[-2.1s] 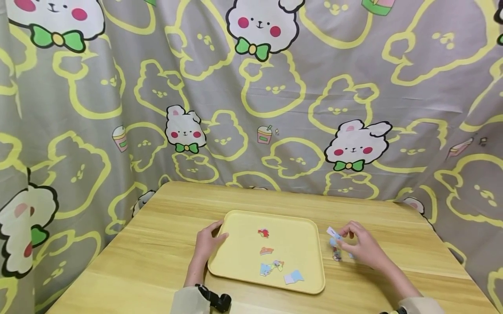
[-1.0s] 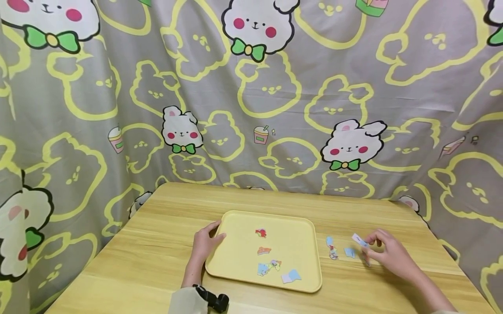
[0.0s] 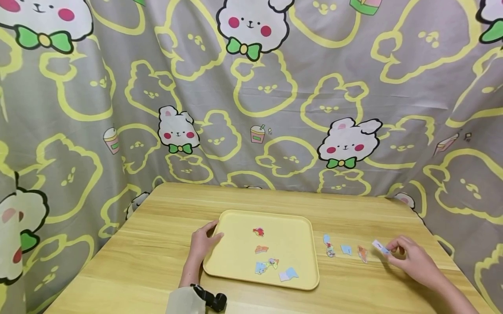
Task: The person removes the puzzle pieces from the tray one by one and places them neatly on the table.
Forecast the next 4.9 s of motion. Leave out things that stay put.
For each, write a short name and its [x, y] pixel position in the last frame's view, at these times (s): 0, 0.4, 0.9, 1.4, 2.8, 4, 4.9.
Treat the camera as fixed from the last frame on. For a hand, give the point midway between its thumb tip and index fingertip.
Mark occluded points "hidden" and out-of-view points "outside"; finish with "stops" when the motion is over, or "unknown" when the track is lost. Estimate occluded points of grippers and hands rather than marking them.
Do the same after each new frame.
right hand: [390, 256] [389, 261] [388, 263] [385, 261] [320, 256] [291, 277] [294, 268]

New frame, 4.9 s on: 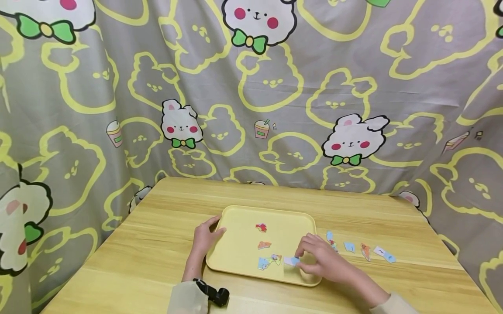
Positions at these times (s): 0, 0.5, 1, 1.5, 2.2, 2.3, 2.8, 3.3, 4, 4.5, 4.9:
pink and blue puzzle piece: [292, 262] [295, 260] [306, 261] [320, 262] [337, 264] [337, 264] [339, 269] stops
right hand: [297, 265] [301, 264] [313, 266] [327, 267] [345, 270] [345, 270] [345, 274] [345, 275] [338, 269] [318, 260] [299, 257]

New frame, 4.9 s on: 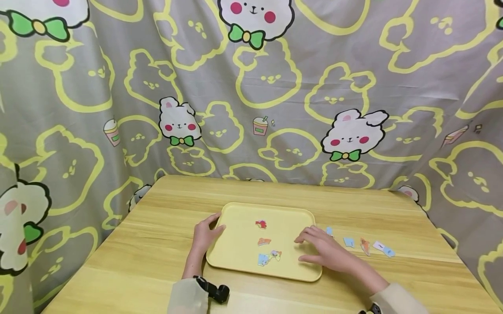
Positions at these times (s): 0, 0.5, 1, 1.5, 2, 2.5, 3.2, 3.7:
irregular blue and yellow puzzle piece: [270, 257] [270, 257] [269, 257] [269, 255] [273, 248] [283, 246] [313, 246] [336, 249]
right hand: [298, 253] [278, 255] [277, 259] [280, 258] [285, 254] [294, 253] [325, 255] [349, 260]

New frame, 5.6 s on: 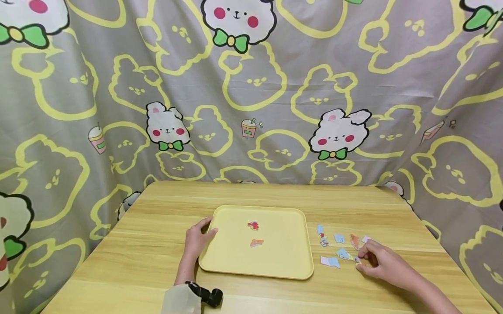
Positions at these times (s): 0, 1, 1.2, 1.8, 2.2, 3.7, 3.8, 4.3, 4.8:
orange puzzle piece: [256, 242] [256, 242] [256, 242] [256, 242] [255, 243] [264, 234] [264, 234] [276, 233] [294, 234]
right hand: [360, 265] [304, 244] [291, 242] [262, 244] [257, 246] [266, 239] [267, 239] [280, 239] [298, 240]

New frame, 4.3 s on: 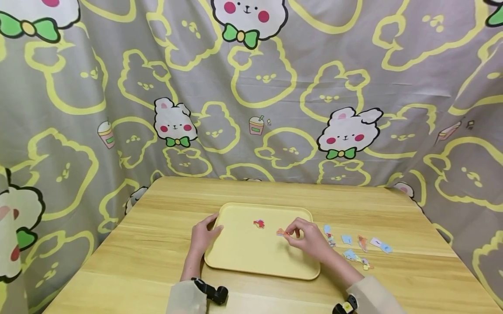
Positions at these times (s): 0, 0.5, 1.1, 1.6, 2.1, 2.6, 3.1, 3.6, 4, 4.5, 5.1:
orange puzzle piece: [283, 233] [301, 234] [324, 236] [342, 241] [360, 247] [372, 252] [375, 258] [378, 260] stops
right hand: [286, 238] [305, 240] [328, 243] [348, 248] [368, 255] [383, 260] [385, 265] [385, 264] [378, 259] [341, 245] [309, 232]

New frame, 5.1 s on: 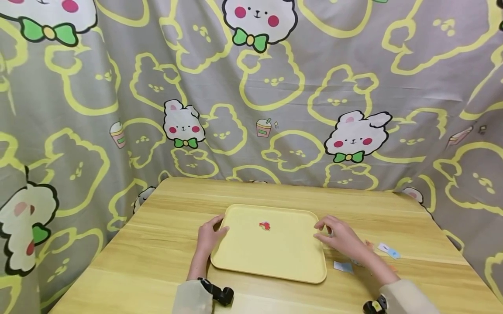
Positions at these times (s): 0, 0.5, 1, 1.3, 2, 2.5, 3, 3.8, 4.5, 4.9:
small red puzzle piece: [265, 226] [265, 226] [265, 226] [265, 226] [264, 228] [264, 222] [270, 218] [281, 220] [299, 222] [309, 224]
right hand: [316, 235] [293, 229] [275, 227] [270, 227] [267, 232] [265, 227] [271, 224] [283, 224] [300, 227] [311, 229]

